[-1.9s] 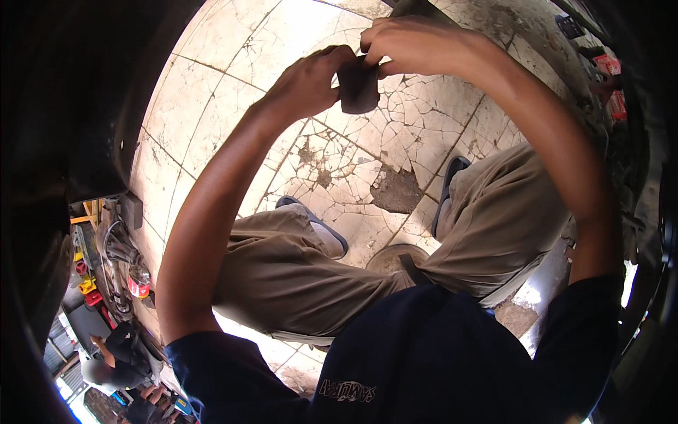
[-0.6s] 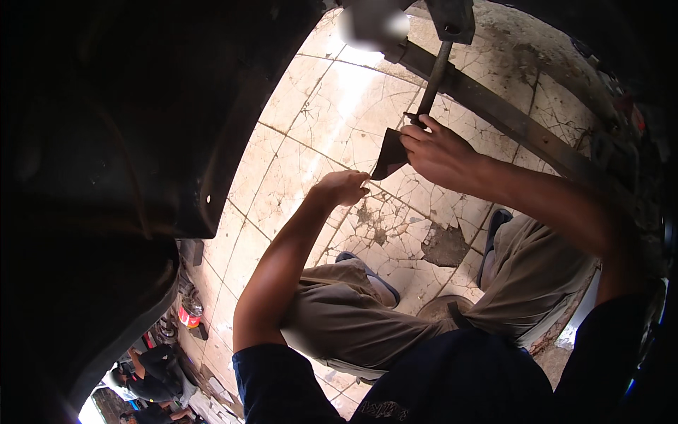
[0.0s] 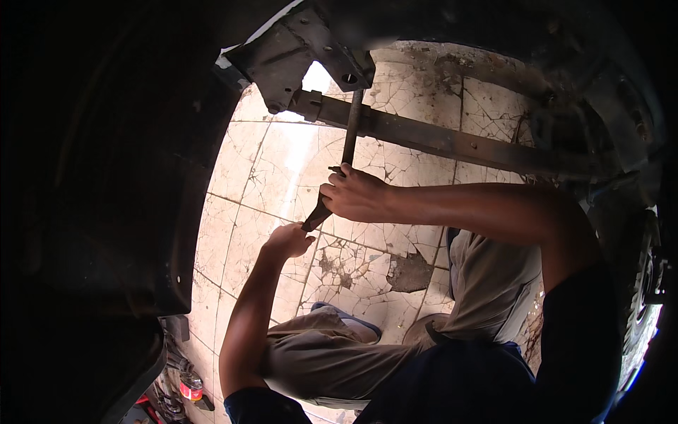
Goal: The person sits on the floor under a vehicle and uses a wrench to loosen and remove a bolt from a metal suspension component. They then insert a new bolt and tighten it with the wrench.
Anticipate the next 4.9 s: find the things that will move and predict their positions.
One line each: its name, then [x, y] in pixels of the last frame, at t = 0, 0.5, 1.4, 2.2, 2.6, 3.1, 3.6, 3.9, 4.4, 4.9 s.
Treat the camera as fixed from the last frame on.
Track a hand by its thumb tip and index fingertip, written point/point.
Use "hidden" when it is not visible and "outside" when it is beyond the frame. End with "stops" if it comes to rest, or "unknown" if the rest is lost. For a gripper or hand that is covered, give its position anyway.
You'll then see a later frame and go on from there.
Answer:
dark folded piece of sandpaper: [318, 215] [331, 208] [336, 219] [334, 218] [330, 210] [332, 209] [336, 209] [339, 191] [342, 202] [346, 263]
left hand: [313, 241]/[307, 232] [322, 248]/[321, 235] [324, 248]/[323, 237] [324, 250]/[321, 239] [323, 251]/[321, 239] [321, 248]/[320, 236] [322, 242]/[321, 227] [325, 233]/[323, 218] [332, 232]/[330, 219] [318, 243]/[316, 231]
right hand: [340, 205]/[341, 198] [354, 206]/[357, 194] [358, 211]/[357, 198] [356, 211]/[354, 199] [351, 204]/[352, 194] [354, 205]/[351, 191] [355, 195]/[346, 184] [359, 181]/[348, 175] [359, 190]/[339, 190] [360, 230]/[344, 232]

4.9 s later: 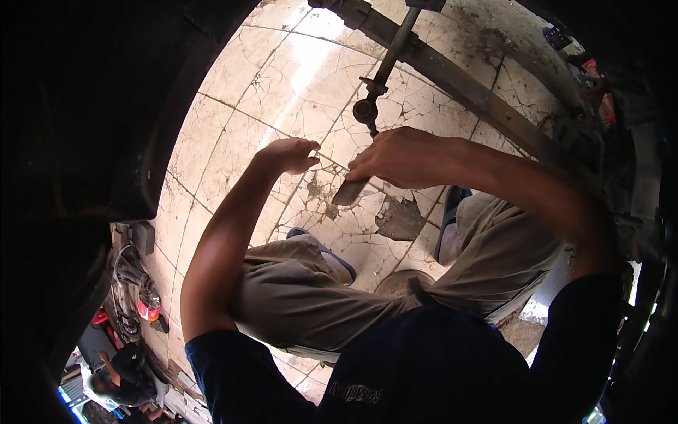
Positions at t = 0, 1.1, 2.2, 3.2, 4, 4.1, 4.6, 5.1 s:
dark folded piece of sandpaper: [351, 188] [356, 174] [368, 98] [366, 106] [364, 99] [360, 103] [357, 103] [350, 102]
left hand: [319, 160]/[318, 147] [319, 154]/[318, 143] [320, 155]/[319, 142] [361, 148]/[358, 144] [344, 123]/[341, 90] [345, 118]/[345, 85] [345, 109]/[348, 95] [339, 113]/[340, 104]
right hand: [376, 155]/[357, 152] [389, 150]/[362, 165] [403, 101]/[380, 94] [399, 119]/[381, 97] [390, 119]/[375, 93] [391, 123]/[378, 99] [384, 121]/[378, 109] [375, 116]/[356, 97]

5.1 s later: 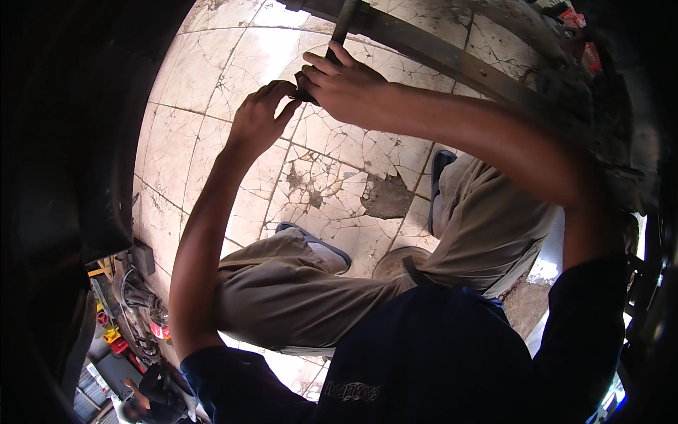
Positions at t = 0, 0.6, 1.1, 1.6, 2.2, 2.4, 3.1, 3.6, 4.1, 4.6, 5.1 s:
dark folded piece of sandpaper: [303, 89] [303, 100] [296, 97] [299, 97] [299, 99] [295, 101] [297, 87] [297, 76] [302, 95] [299, 94] [302, 86]
left hand: [294, 103]/[293, 93] [290, 148]/[289, 135] [324, 143]/[330, 108] [324, 145]/[342, 111] [318, 140]/[324, 115] [319, 138]/[323, 116] [315, 139]/[326, 111] [319, 144]/[331, 109] [319, 139]/[330, 111] [319, 138]/[329, 113] [339, 136]/[340, 105]
right hand: [332, 98]/[308, 82] [324, 105]/[309, 102] [331, 90]/[301, 95] [333, 100]/[309, 97] [330, 106]/[316, 97] [330, 107]/[321, 98] [336, 98]/[319, 93] [339, 86]/[313, 78] [346, 105]/[321, 91] [341, 104]/[322, 92] [340, 96]/[322, 86]

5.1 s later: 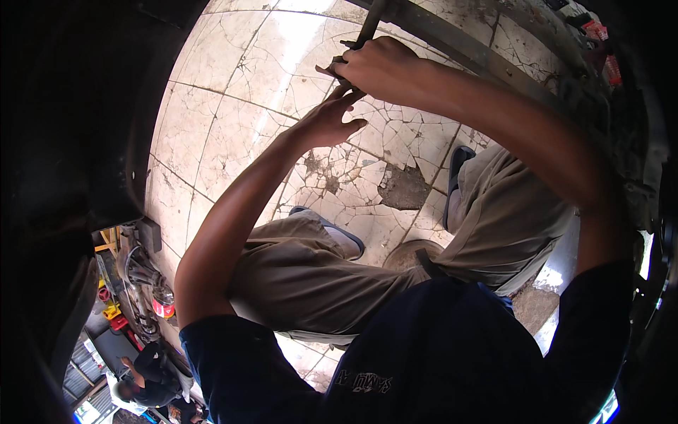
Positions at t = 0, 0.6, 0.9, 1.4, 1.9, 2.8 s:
left hand: [363, 122]/[365, 91] [368, 126]/[374, 99] [367, 118]/[369, 101] [346, 112]/[360, 99] [361, 122]/[363, 90] [369, 114]/[375, 78]
right hand: [368, 82]/[350, 70] [362, 70]/[358, 75] [352, 66]/[356, 71] [357, 63]/[338, 64] [369, 74]/[350, 71] [363, 61]/[340, 64]

